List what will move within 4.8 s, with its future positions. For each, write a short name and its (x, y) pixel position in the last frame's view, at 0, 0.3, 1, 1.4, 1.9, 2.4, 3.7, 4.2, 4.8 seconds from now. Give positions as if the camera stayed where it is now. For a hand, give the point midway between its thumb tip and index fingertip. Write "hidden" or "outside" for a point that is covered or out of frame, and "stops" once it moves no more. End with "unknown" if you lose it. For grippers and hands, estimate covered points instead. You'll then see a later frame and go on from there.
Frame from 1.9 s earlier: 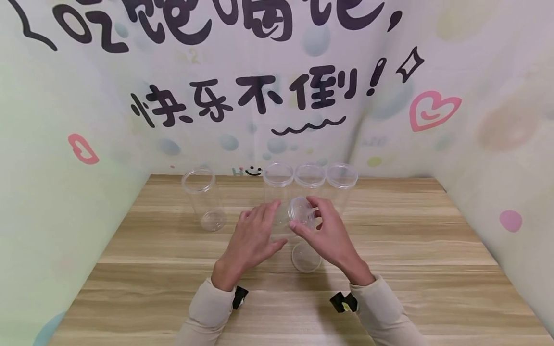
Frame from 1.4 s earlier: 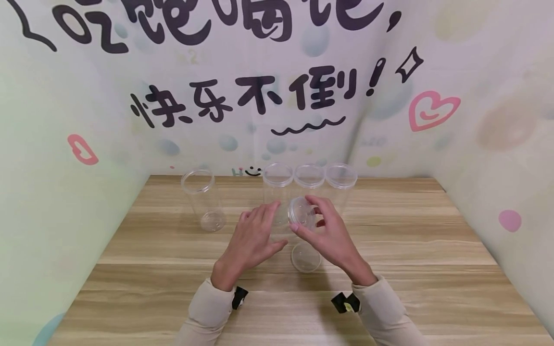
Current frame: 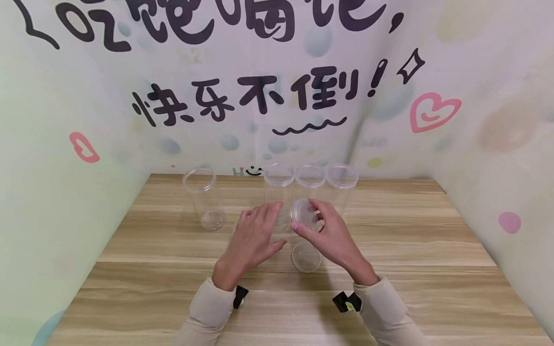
clear plastic jar: (282, 219) (282, 219) (281, 218) (277, 215) (266, 211) (250, 200) (239, 199) stops
clear round plastic lid: (304, 214) (305, 212) (309, 210) (315, 208) (323, 212) (331, 222) (338, 234) (336, 240) (334, 247)
left hand: (282, 223) (283, 223) (283, 223) (276, 217) (266, 207) (248, 198) (234, 198) (243, 216) (270, 197)
right hand: (299, 212) (299, 210) (303, 205) (307, 207) (316, 209) (327, 219) (333, 229) (331, 234) (331, 241)

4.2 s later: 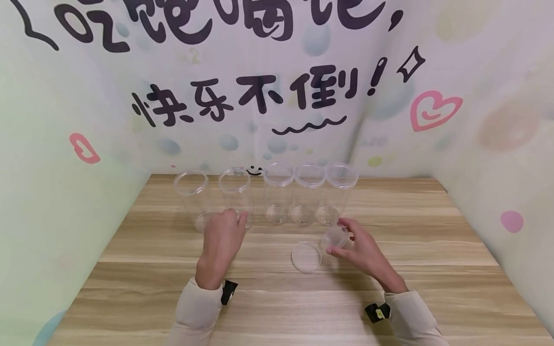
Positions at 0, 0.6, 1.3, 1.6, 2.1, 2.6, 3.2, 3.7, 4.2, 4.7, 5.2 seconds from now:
clear round plastic lid: (335, 240) (334, 247) (333, 252) (332, 253) (331, 255) (333, 260) stops
clear plastic jar: (278, 194) (278, 194) (277, 193) (278, 195) (275, 199) (278, 200) (288, 210) (294, 216) (293, 221) stops
clear round plastic lid: (279, 173) (279, 173) (278, 173) (278, 175) (277, 180) (284, 180) (297, 193) (309, 200) (309, 206) stops
left hand: (242, 216) (269, 197) (275, 190) (275, 191) (275, 196) (277, 198) (288, 208) (295, 213) (297, 219) (295, 220) (293, 220)
right hand: (331, 234) (331, 241) (333, 248) (332, 249) (331, 252) (332, 239) (320, 208) (308, 204) (308, 207) (309, 209) (317, 207)

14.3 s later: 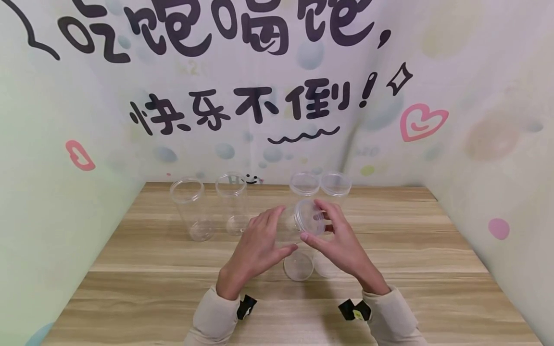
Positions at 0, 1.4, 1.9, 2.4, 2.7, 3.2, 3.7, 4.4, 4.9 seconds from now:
clear plastic jar: (287, 226) (289, 227) (288, 226) (287, 227) (284, 224) (279, 218) (273, 212) (269, 207) (265, 207)
clear round plastic lid: (310, 217) (312, 219) (312, 219) (315, 216) (322, 214) (338, 219) (352, 233) (360, 246) (357, 250)
left hand: (289, 227) (291, 228) (290, 228) (289, 228) (288, 226) (278, 215) (272, 210) (266, 203) (261, 203)
right hand: (307, 217) (308, 215) (308, 216) (313, 213) (320, 209) (337, 210) (351, 218) (358, 230) (359, 234)

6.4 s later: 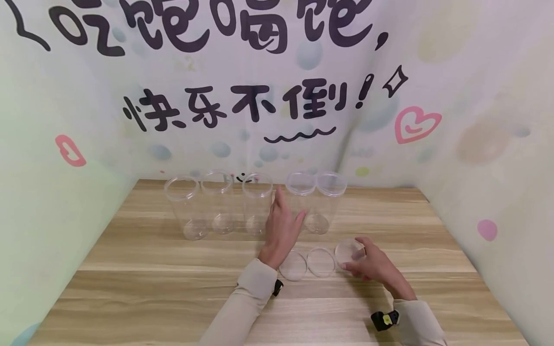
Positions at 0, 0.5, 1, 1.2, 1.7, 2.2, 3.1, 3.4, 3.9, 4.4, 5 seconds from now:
clear plastic jar: (297, 203) (297, 203) (297, 207) (297, 207) (299, 210) (301, 214) (308, 220) (308, 224) (304, 224) (302, 223) (300, 224)
clear round plastic lid: (300, 183) (301, 184) (302, 188) (302, 188) (306, 192) (311, 196) (320, 202) (324, 207) (323, 210) (320, 210) (318, 211)
left hand: (291, 198) (292, 199) (291, 202) (292, 202) (292, 204) (299, 212) (305, 217) (306, 220) (305, 219) (309, 223) (305, 220)

